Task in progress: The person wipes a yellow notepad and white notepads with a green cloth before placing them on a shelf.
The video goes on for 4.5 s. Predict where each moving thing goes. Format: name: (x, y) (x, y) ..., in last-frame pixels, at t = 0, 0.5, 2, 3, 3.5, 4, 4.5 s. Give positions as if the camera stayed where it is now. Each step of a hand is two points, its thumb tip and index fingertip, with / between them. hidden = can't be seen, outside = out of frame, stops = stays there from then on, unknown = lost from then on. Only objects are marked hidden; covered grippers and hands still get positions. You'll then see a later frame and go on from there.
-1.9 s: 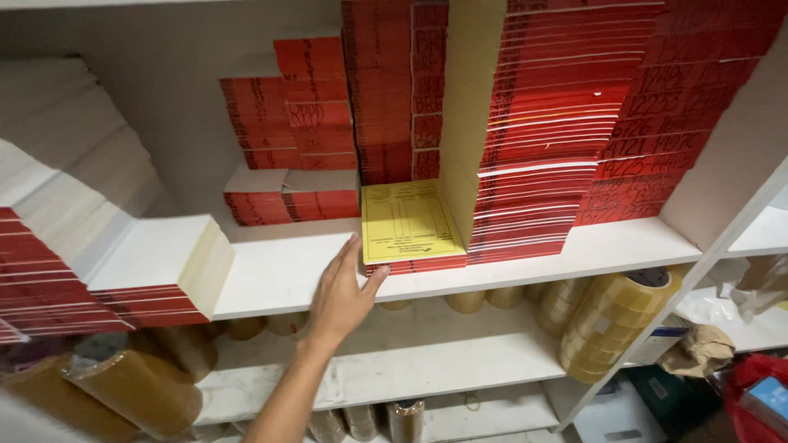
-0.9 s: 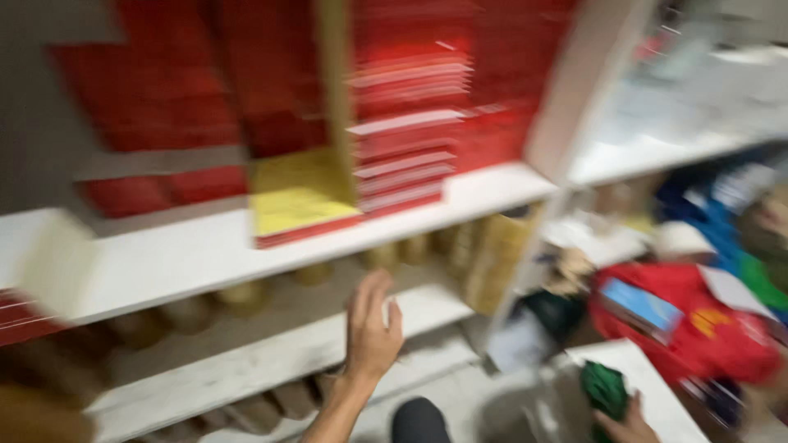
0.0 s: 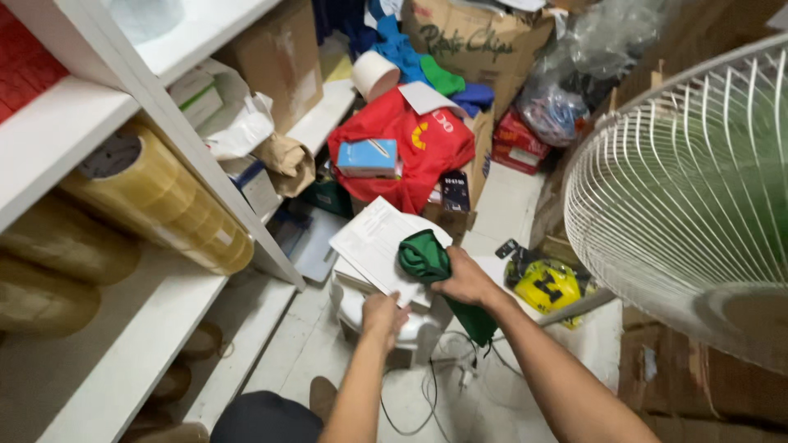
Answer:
green cloth: (438, 271) (366, 306) outside hidden outside outside outside
printed white notepad with bright yellow back: (382, 246) (302, 281) hidden hidden hidden hidden hidden
left hand: (399, 292)/(390, 297) (277, 305)/(280, 289) unknown
right hand: (431, 289)/(443, 259) (367, 330)/(367, 277) outside unknown

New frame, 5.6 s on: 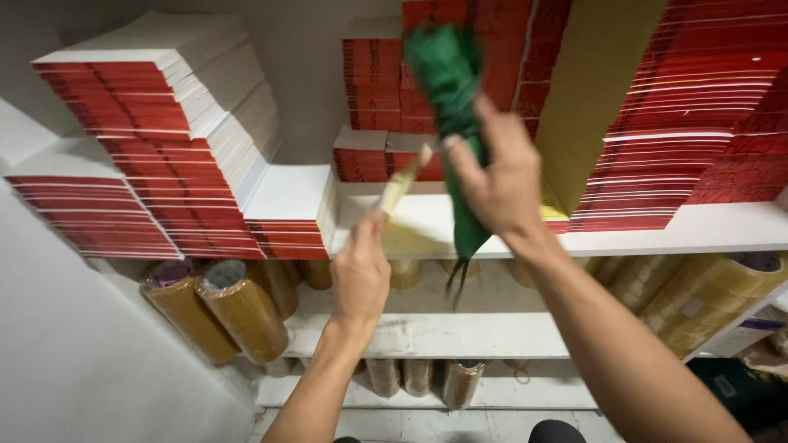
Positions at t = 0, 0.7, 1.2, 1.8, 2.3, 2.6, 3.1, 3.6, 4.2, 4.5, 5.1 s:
green cloth: (454, 111) (366, 250) (373, 228) (375, 226) (402, 211) (355, 246) (364, 254) (415, 233) (408, 245) (456, 248) (764, 268)
printed white notepad with bright yellow back: (404, 185) (395, 248) (390, 257) (387, 252) (384, 258) (395, 251) (400, 242) (385, 257) (387, 254) (389, 254) (416, 170)
left hand: (377, 230)/(380, 219) (315, 267)/(350, 255) (325, 268)/(354, 265) (326, 272)/(347, 265) (328, 275)/(321, 263) (330, 282)/(324, 265) (338, 280)/(329, 259) (387, 288)/(378, 271) (393, 294)/(385, 269) (406, 289)/(389, 268) (450, 216)/(440, 156)
right hand: (453, 144)/(472, 96) (382, 279)/(380, 250) (376, 256)/(382, 241) (371, 254)/(386, 243) (397, 234)/(410, 223) (365, 274)/(364, 249) (368, 294)/(372, 260) (410, 270)/(423, 244) (409, 282)/(416, 253) (464, 267)/(460, 239) (775, 259)/(776, 240)

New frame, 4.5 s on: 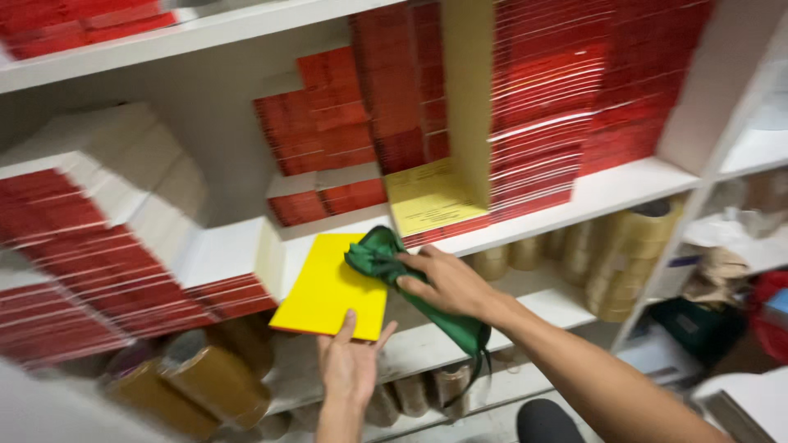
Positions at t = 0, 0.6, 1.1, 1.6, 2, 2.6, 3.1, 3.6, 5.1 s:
green cloth: (392, 265) (650, 217) (645, 221) (642, 214) (645, 218) (643, 211) (632, 203) (785, 389) outside
printed white notepad with bright yellow back: (335, 285) (338, 203) (424, 221) (437, 210) (433, 198) (434, 200) (431, 202) (427, 196) (427, 196)
plain white notepad with pale yellow back: (757, 400) (757, 400) (757, 400) (757, 400) (757, 400) (757, 400) (757, 400) (757, 400) outside
left hand: (354, 314)/(337, 299) (375, 239)/(352, 187) (427, 272)/(432, 219) (466, 249)/(437, 216) (457, 230)/(432, 211) (429, 235)/(392, 213) (422, 234)/(387, 212) (625, 352)/(635, 346) (715, 385)/(723, 376)
right hand: (401, 281)/(396, 255) (654, 207)/(653, 190) (631, 200)/(642, 186) (628, 203)/(640, 187) (626, 205)/(639, 189) (624, 208)/(639, 195) (620, 217)/(638, 190) (759, 395)/outside (785, 442)/outside

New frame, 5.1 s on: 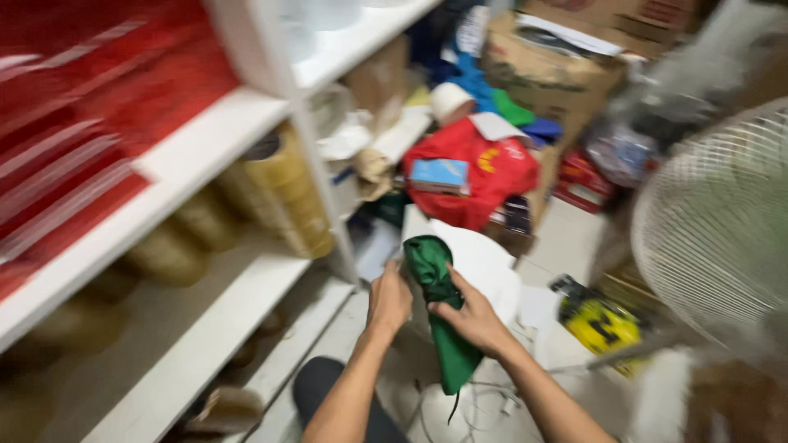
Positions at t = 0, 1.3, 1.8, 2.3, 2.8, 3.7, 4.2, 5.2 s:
green cloth: (441, 295) outside outside outside outside outside outside outside
plain white notepad with pale yellow back: (416, 252) outside outside outside outside outside outside outside
left hand: (396, 280)/(401, 267) outside outside outside outside outside outside outside
right hand: (434, 306)/(443, 261) outside outside outside outside outside outside outside

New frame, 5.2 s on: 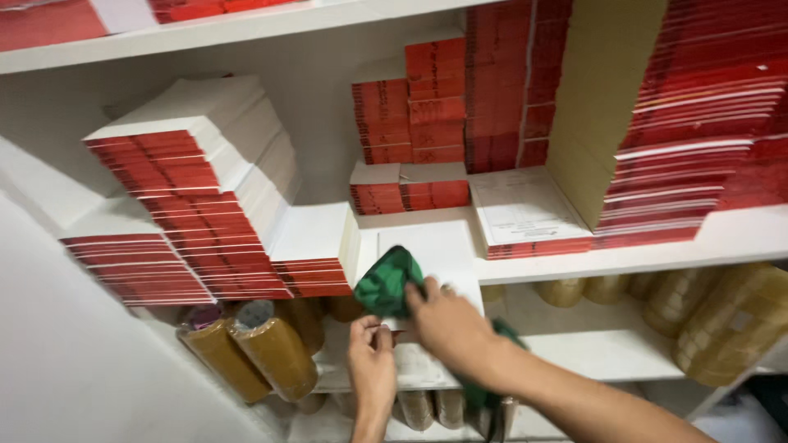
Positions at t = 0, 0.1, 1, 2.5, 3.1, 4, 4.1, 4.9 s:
green cloth: (396, 288) (416, 252) (497, 173) (395, 256) (424, 244) (388, 293) (381, 310) (437, 228)
plain white notepad with pale yellow back: (428, 268) (423, 278) (423, 225) (412, 297) (409, 297) (425, 274) (425, 278) (415, 290)
left hand: (383, 328)/(381, 321) (397, 326)/(379, 309) (394, 272)/(399, 280) (382, 328)/(395, 316) (380, 327)/(395, 317) (394, 330)/(397, 321) (401, 340)/(402, 331) (412, 332)/(410, 323)
right hand: (419, 319)/(410, 285) (432, 276)/(435, 261) (494, 172)/(512, 138) (415, 278)/(405, 254) (428, 269)/(430, 237) (402, 334)/(398, 291) (390, 344)/(387, 302) (448, 249)/(444, 221)

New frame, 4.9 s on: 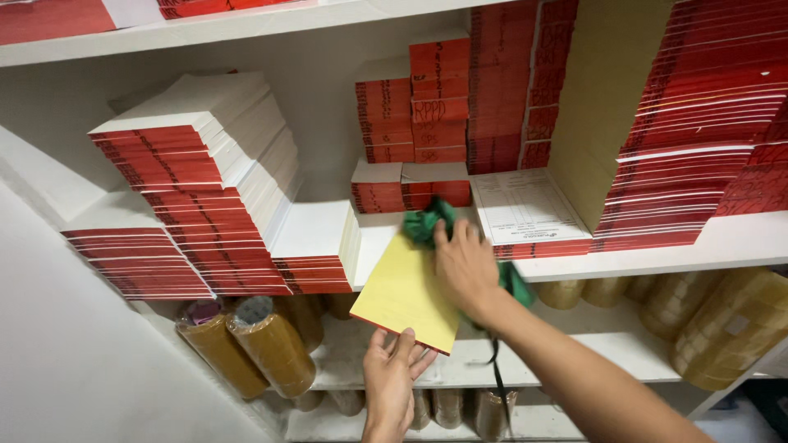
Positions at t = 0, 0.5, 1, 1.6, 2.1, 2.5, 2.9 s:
green cloth: (436, 228) (454, 235) (511, 307) (771, 328) outside (774, 249) (766, 235)
plain white notepad with pale yellow back: (412, 289) (414, 294) (425, 260) (536, 230) (545, 235) stops
left hand: (408, 330)/(406, 322) (430, 319)/(419, 300) (431, 308)/(422, 290) (519, 264)/(545, 232) (546, 285)/(534, 244) (553, 308)/(521, 242) (534, 295)/(528, 252)
right hand: (446, 249)/(443, 221) (458, 253)/(459, 234) (509, 332)/(517, 294) (762, 319)/(784, 291) (787, 255)/outside (749, 239)/(780, 244) (745, 229)/(773, 232)

